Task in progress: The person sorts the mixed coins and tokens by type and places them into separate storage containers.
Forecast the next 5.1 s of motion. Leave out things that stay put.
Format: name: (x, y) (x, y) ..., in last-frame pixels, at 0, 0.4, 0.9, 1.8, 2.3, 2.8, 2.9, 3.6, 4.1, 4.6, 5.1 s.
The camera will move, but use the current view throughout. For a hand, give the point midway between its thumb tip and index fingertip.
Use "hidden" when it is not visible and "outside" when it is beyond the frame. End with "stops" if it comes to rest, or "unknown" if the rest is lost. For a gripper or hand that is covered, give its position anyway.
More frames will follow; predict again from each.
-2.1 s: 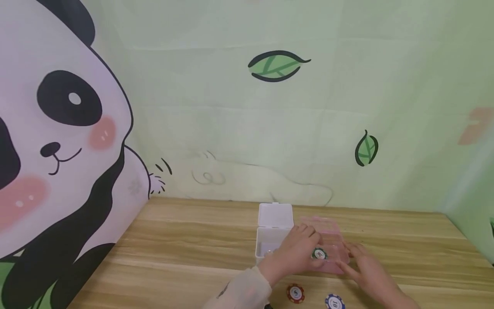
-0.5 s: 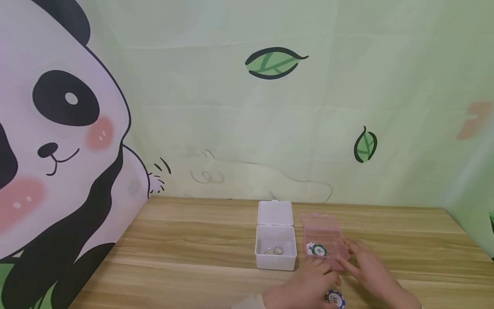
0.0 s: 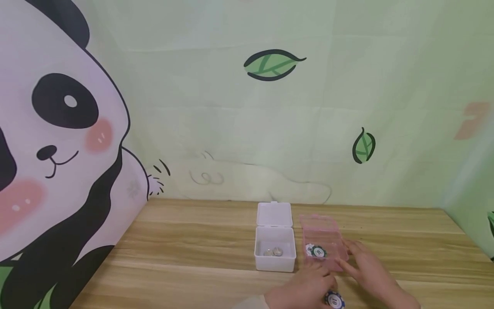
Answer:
blue poker chip: (335, 301) (335, 301) (334, 300) (331, 288) (327, 270) (322, 249) (322, 247) (326, 246) (329, 256) stops
left hand: (325, 289) (325, 291) (324, 290) (321, 278) (318, 258) (312, 242) (312, 241) (316, 239) (316, 238) (314, 239) (320, 244)

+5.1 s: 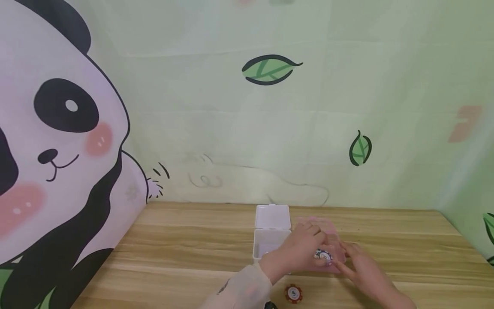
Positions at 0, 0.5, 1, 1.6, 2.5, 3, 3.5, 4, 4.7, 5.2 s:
white poker chip: hidden hidden hidden hidden outside outside outside outside (329, 287) (320, 265)
left hand: (317, 246) (322, 260) (328, 278) (334, 296) (336, 306) (337, 306) (335, 304) (328, 299) (320, 278) (312, 257)

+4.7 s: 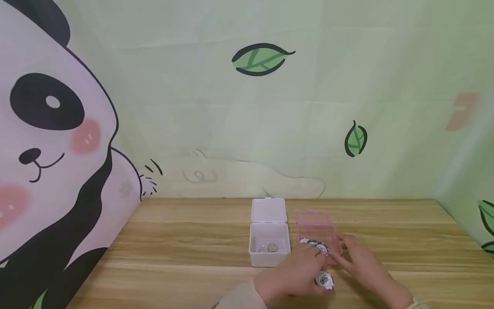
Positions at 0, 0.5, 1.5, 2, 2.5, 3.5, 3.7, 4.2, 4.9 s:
white poker chip: (325, 280) (316, 258) (313, 240) (309, 255) stops
left hand: (316, 271) (308, 250) (306, 231) (303, 232) (302, 234) (300, 251) (298, 258) (294, 272) (288, 279)

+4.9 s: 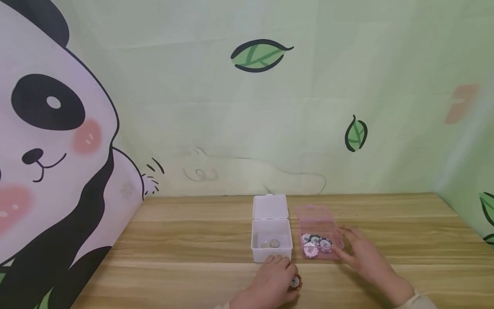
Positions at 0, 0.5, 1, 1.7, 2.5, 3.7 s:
red poker chip: (294, 282) (294, 281) (295, 283) (299, 281) (306, 255) hidden
left hand: (290, 274) (289, 271) (289, 274) (293, 272) (299, 247) unknown

